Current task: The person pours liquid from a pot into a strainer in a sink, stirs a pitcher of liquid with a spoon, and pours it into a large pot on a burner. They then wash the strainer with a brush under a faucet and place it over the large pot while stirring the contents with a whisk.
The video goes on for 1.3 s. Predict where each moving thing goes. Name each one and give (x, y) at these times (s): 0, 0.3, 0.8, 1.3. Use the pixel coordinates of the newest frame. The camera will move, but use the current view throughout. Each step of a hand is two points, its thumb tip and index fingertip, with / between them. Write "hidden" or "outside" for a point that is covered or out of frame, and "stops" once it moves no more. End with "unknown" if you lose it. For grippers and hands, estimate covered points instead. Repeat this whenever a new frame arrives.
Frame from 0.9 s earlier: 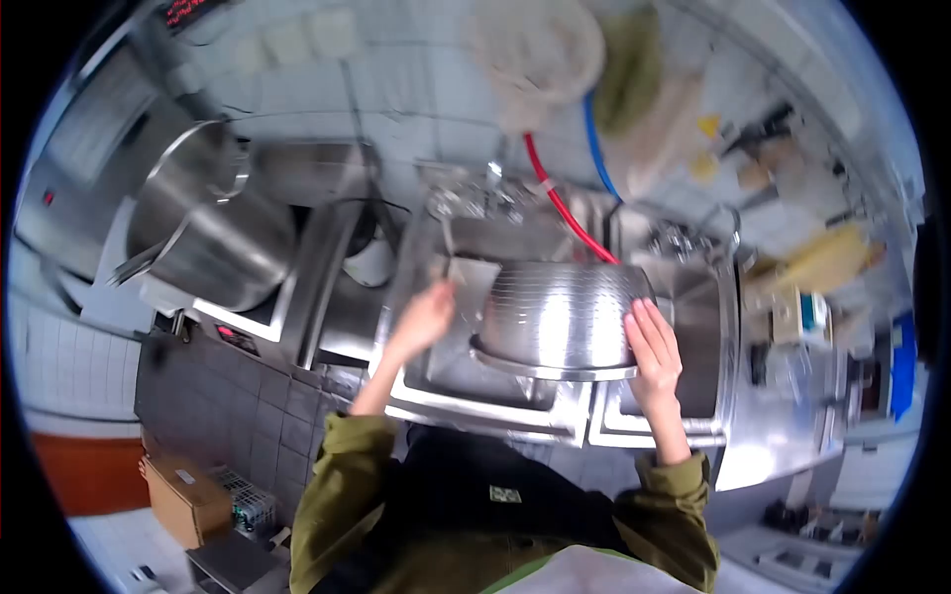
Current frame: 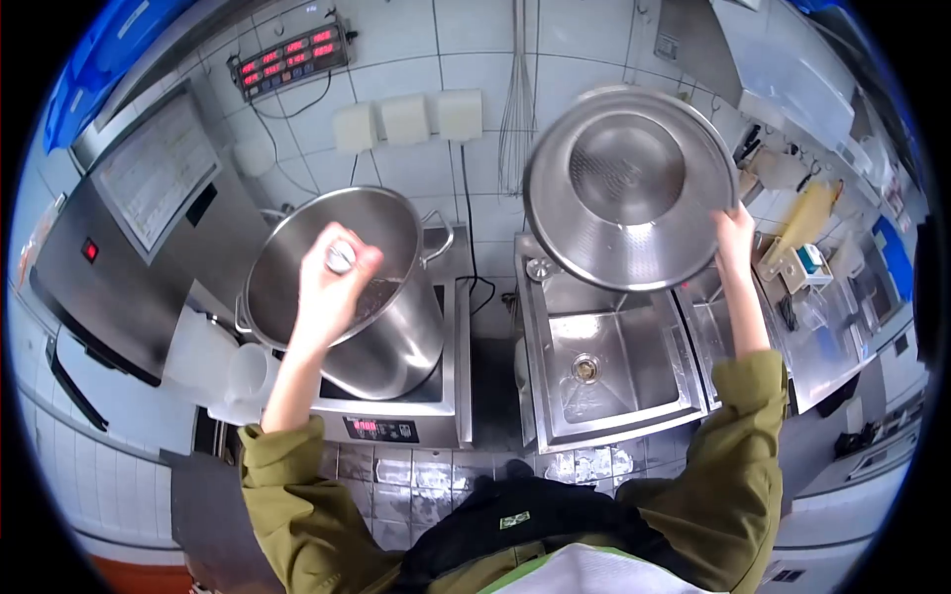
perforated steel strainer bowl: (630, 189) (605, 127) (499, 59) (459, 51)
long-handled metal whisk: (351, 276) (313, 245) (318, 236) (312, 250)
left hand: (379, 251)/(359, 261) (318, 186)/(305, 210) (291, 174)/(283, 197) (280, 186)/(270, 211)
right hand: (715, 211)/(712, 195) (686, 152)/(680, 135) (585, 55)/(577, 41) (531, 47)/(528, 32)

